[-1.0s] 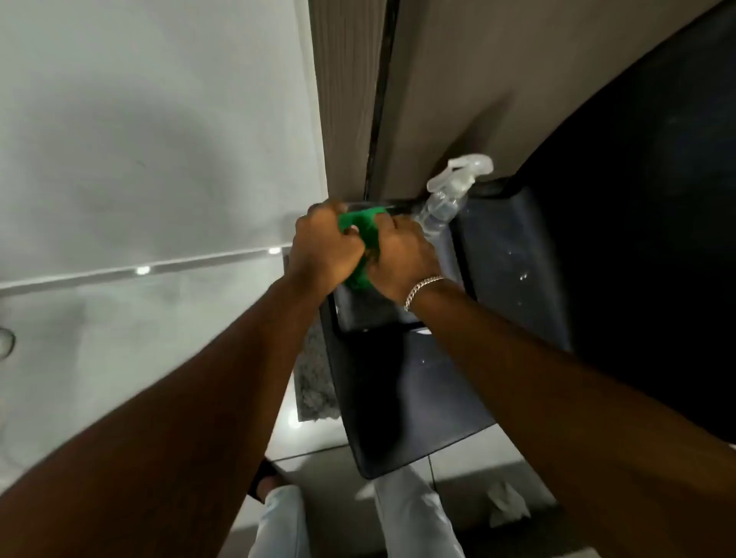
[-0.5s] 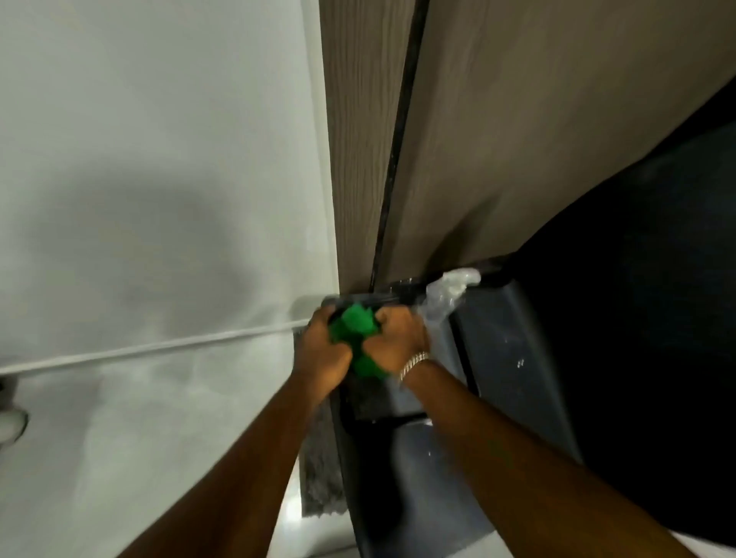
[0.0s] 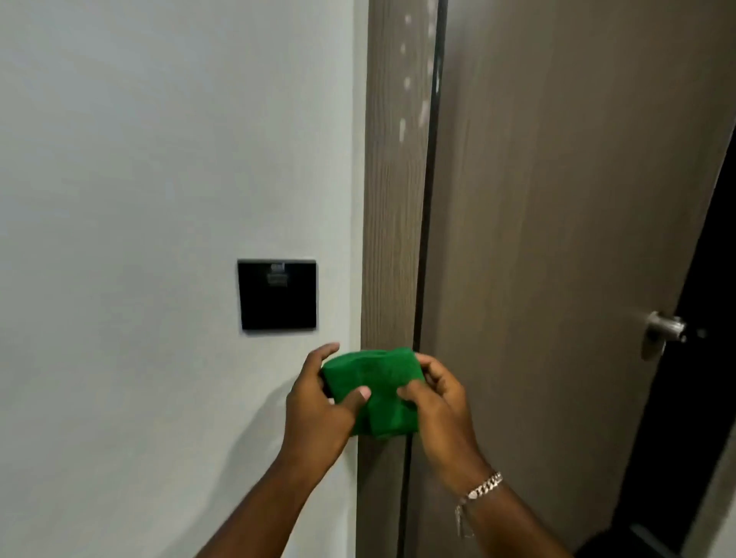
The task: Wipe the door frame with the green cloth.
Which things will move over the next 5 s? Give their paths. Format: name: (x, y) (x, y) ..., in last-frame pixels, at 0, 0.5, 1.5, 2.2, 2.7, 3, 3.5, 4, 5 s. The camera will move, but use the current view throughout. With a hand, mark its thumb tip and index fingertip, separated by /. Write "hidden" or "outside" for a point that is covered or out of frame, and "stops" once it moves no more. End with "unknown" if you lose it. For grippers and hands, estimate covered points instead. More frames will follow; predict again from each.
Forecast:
folded green cloth: (375, 391) (416, 124) (403, 103) (404, 67) (409, 29) (409, 15) outside outside outside
left hand: (368, 393)/(346, 345) (402, 125)/(385, 46) (352, 4)/outside outside outside outside outside outside outside
right hand: (401, 390)/(395, 362) (439, 121)/(466, 78) (356, 111)/(409, 50) (351, 71)/outside (366, 4)/outside (368, 8)/outside outside outside outside

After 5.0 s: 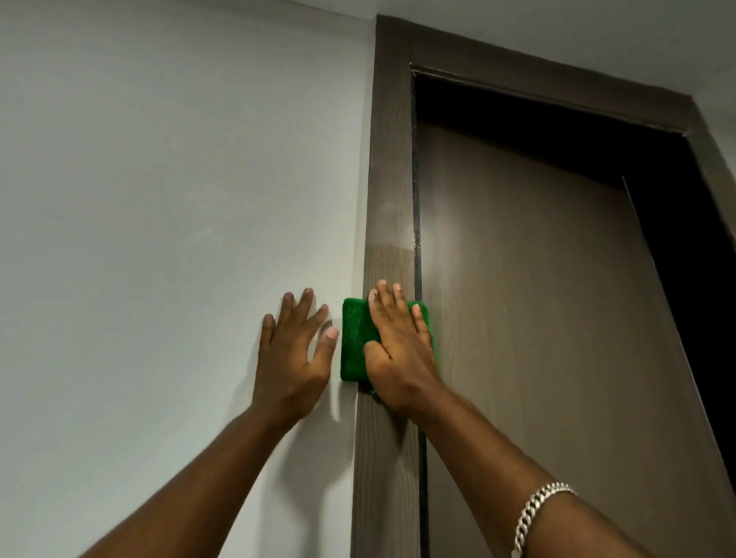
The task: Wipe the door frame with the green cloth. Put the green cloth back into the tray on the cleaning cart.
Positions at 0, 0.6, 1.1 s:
folded green cloth: (384, 341) (388, 556) hidden
left hand: (331, 332)/(325, 301) outside unknown
right hand: (364, 344)/(374, 283) outside/(441, 506) unknown

